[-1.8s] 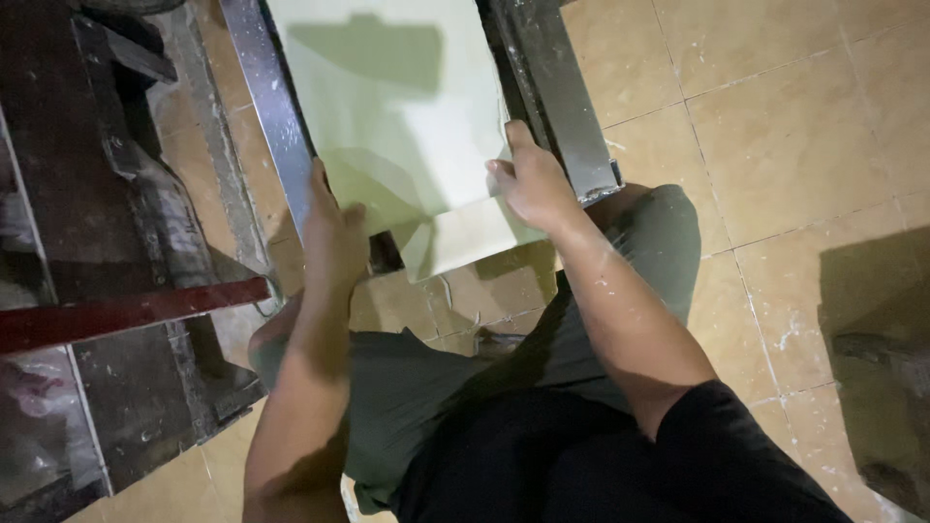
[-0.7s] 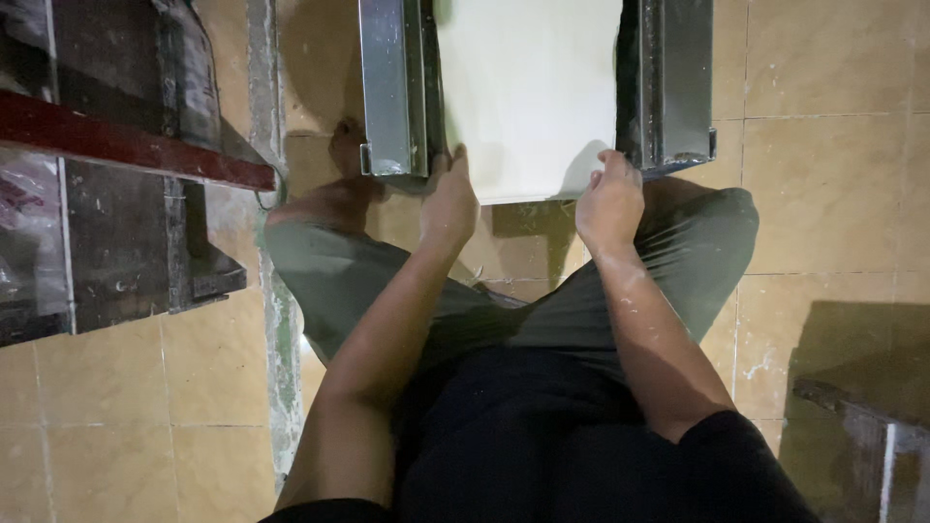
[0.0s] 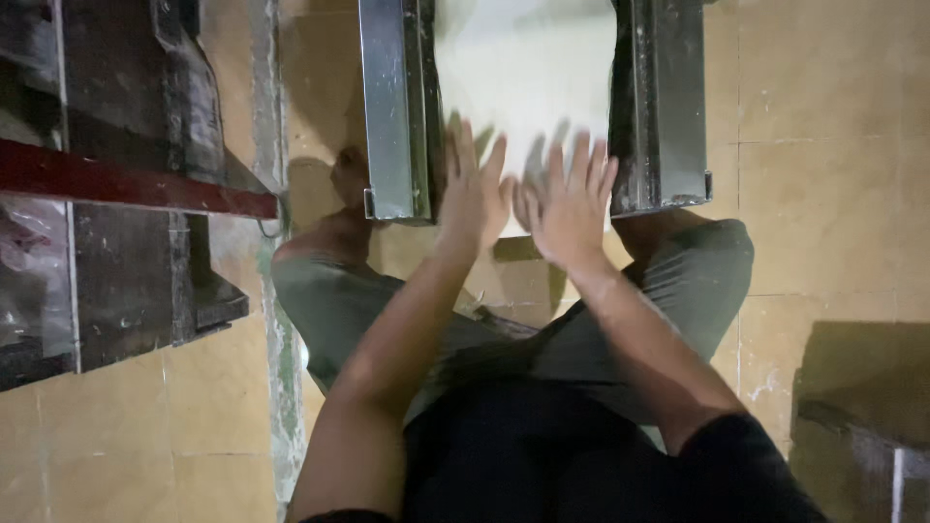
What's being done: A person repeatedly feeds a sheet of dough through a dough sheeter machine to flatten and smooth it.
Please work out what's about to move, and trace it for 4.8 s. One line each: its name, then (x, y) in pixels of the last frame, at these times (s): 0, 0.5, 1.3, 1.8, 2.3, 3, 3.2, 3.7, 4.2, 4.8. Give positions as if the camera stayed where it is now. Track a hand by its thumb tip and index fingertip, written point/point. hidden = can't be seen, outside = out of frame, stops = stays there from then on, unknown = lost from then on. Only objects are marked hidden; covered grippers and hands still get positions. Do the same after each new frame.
pale dough sheet: (526, 102) (525, 55) (524, 62) (523, 61) (529, 6) (515, 60) (516, 72) (529, 93) (529, 136) (530, 141)
left hand: (515, 172)/(504, 128) (517, 80)/(504, 42) (527, 126)/(504, 83) outside outside (445, 97)/(436, 69) (445, 129)/(434, 106) (460, 174)/(455, 138) (466, 228)/(462, 179) (489, 230)/(485, 196)
right hand: (527, 188)/(557, 146) (518, 95)/(533, 45) (535, 143)/(563, 89) (557, 23)/outside outside (608, 99)/(620, 89) (606, 129)/(623, 110) (609, 174)/(631, 137) (602, 207)/(604, 192) (562, 225)/(575, 202)

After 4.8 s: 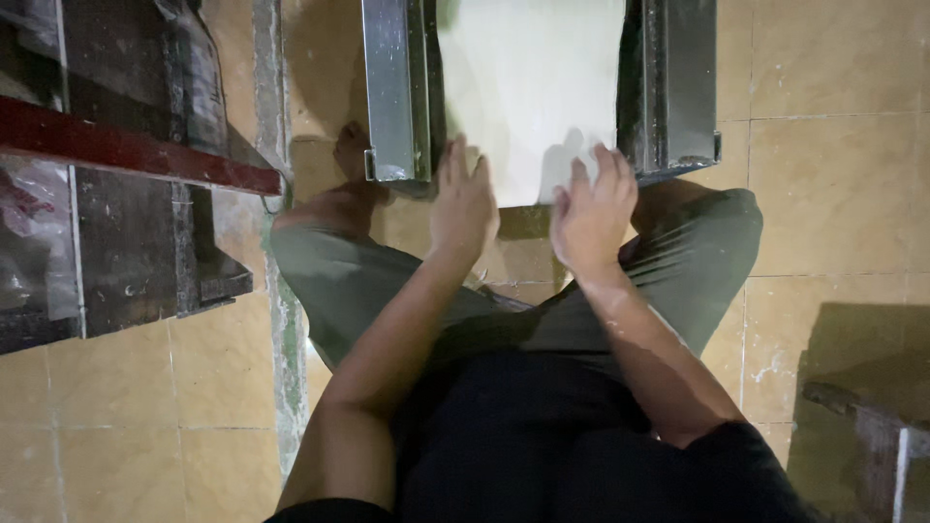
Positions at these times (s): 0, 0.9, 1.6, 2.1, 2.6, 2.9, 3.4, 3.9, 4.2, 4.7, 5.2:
pale dough sheet: (530, 94) (526, 55) (528, 34) outside (527, 10) outside (533, 23) (530, 78) (530, 106) (526, 117) (524, 102)
left hand: (488, 188)/(484, 153) (524, 35)/outside (527, 164)/(511, 119) outside outside outside (466, 28)/(453, 9) (446, 118)/(422, 70) (451, 152)/(449, 114) (458, 197)/(452, 151) (496, 197)/(489, 166)
right hand: (563, 183)/(576, 158) (528, 47)/outside (532, 148)/(568, 100) outside outside outside outside (621, 93)/(638, 62) (611, 127)/(622, 93) (597, 162)/(605, 137) (537, 173)/(553, 143)

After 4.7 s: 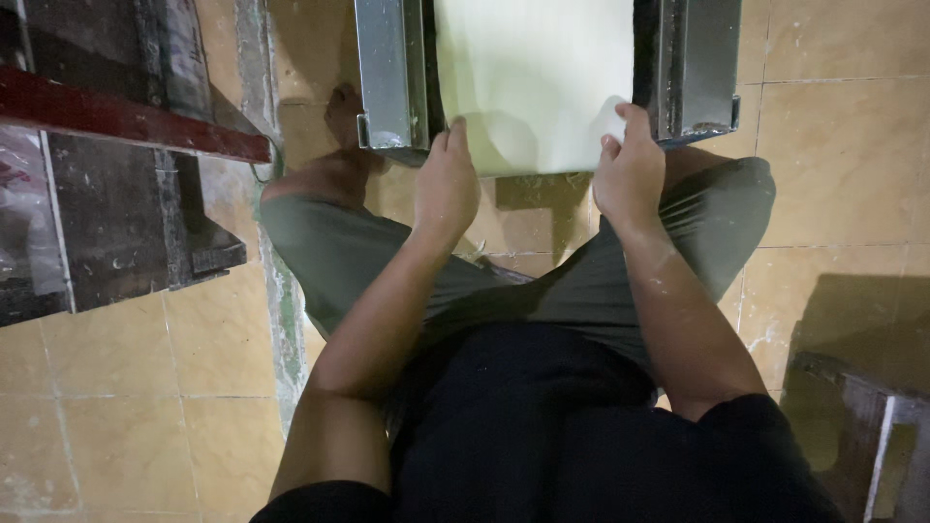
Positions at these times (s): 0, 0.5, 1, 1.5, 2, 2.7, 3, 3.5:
pale dough sheet: (535, 84) (533, 67) (536, 19) outside outside outside outside outside
left hand: (461, 171)/(455, 122) (502, 172)/(494, 137) (517, 50)/outside outside (527, 135)/(511, 84) outside outside outside
right hand: (611, 135)/(620, 107) (547, 147)/(565, 114) (545, 52)/outside (530, 1)/outside (525, 111)/(552, 59) outside outside outside

